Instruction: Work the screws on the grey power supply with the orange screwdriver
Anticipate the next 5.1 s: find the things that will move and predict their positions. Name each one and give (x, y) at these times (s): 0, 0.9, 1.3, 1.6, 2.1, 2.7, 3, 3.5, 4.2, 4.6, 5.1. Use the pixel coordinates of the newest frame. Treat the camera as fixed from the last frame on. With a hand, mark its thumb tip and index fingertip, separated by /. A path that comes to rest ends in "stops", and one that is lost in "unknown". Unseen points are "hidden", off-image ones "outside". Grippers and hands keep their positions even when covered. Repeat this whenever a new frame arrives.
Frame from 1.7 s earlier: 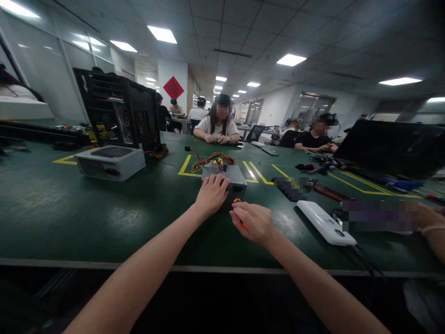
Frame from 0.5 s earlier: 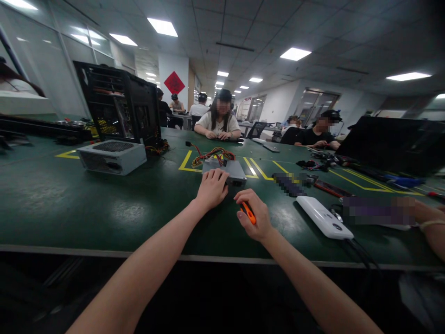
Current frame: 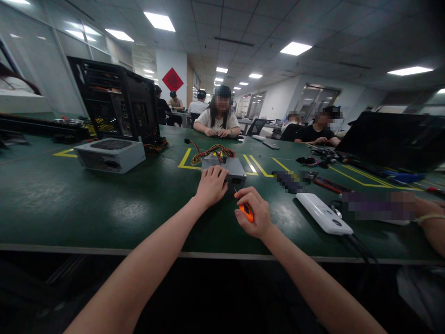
orange and black screwdriver: (244, 210) (247, 192) (239, 198) (241, 199) (238, 204) (235, 212) (235, 215) (235, 211) (236, 214) (234, 214) (233, 193)
right hand: (236, 210)/(238, 208) (245, 197)/(248, 191) (234, 205)/(234, 202) (237, 204)/(238, 200) (232, 208)/(234, 205) (226, 215)/(229, 211) (224, 217)/(227, 212) (225, 215)/(227, 209) (225, 216)/(228, 211) (226, 213)/(228, 210) (233, 204)/(229, 202)

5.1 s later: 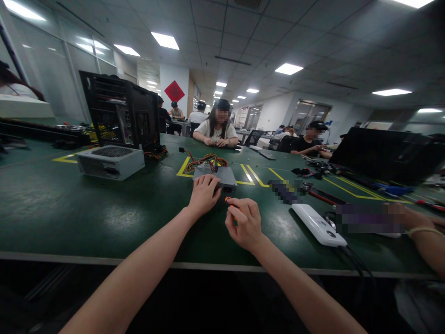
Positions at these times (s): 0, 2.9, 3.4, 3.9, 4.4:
orange and black screwdriver: (229, 202) (237, 199) (248, 193) (236, 215) (243, 211)
left hand: (219, 189)/(222, 181) (225, 187)/(226, 189) (225, 192)/(230, 183) stops
right hand: (230, 213)/(226, 211) (298, 300)/(289, 288) (242, 193)/(248, 188) (227, 217)/(229, 218) (237, 214)/(233, 211)

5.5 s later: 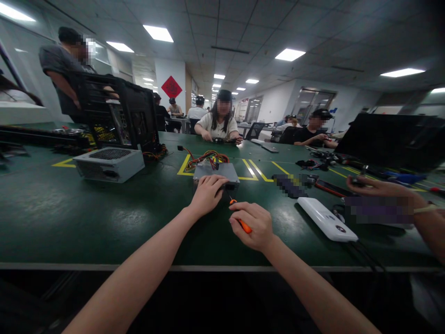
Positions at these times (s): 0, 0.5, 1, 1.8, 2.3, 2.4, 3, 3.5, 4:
right hand: (232, 220)/(233, 221) (229, 219)/(231, 213) (228, 220)/(230, 216) (225, 226)/(228, 224) (225, 226)/(229, 227) (226, 224)/(228, 224) (230, 219)/(232, 215) (229, 220)/(232, 218) (228, 223)/(231, 221)

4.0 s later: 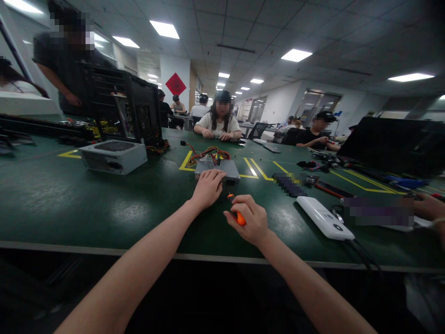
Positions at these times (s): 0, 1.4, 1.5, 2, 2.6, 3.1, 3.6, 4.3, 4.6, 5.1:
orange and black screwdriver: (237, 212) (240, 198) (237, 196) (241, 191) (241, 194) (242, 196) (230, 195) (236, 205) (231, 192) (237, 196)
left hand: (221, 183)/(227, 175) (222, 184)/(228, 175) (222, 184)/(228, 175) (221, 184)/(228, 175) (221, 184)/(228, 175) (221, 183)/(227, 175) (222, 183)/(227, 175) (226, 184)/(228, 185) (225, 185)/(227, 177) (223, 187)/(226, 174)
right hand: (228, 214)/(231, 212) (236, 203)/(235, 198) (234, 204)/(230, 201) (241, 199)/(242, 192) (238, 201)/(235, 196) (240, 202)/(241, 196) (229, 209)/(224, 209) (230, 207)/(234, 199) (232, 206)/(228, 199) (235, 204)/(234, 201)

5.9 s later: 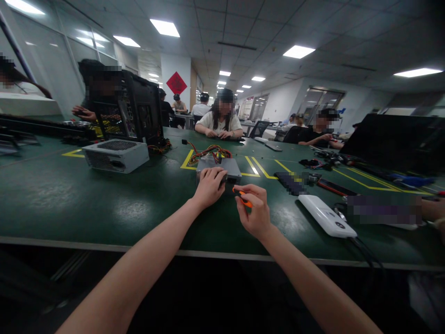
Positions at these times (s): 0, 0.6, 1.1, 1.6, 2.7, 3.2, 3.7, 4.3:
orange and black screwdriver: (243, 198) (240, 195) (242, 194) (242, 196) (242, 198) (242, 197) (239, 200) (238, 208)
right hand: (239, 201)/(239, 197) (237, 201)/(238, 197) (239, 203)/(234, 198) (237, 199)/(242, 192) (238, 202)/(237, 196) (238, 202)/(238, 197) (235, 204)/(236, 201) (232, 211)/(233, 210)

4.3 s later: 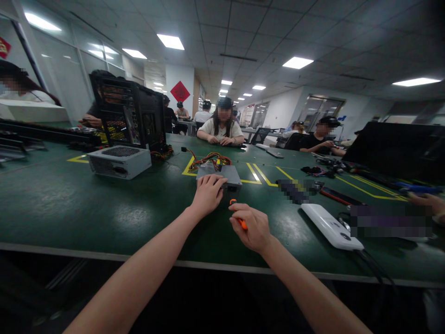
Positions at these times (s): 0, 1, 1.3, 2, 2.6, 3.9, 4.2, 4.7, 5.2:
orange and black screwdriver: (239, 217) (237, 222) (238, 218) (241, 206) (241, 205) (235, 220) (233, 224) stops
right hand: (233, 220)/(233, 219) (226, 227)/(230, 222) (229, 221)/(233, 215) (238, 211)/(231, 209) (236, 213)/(231, 208) (227, 221)/(229, 217) (223, 227)/(227, 225) (220, 228)/(222, 220) (221, 227)/(225, 220)

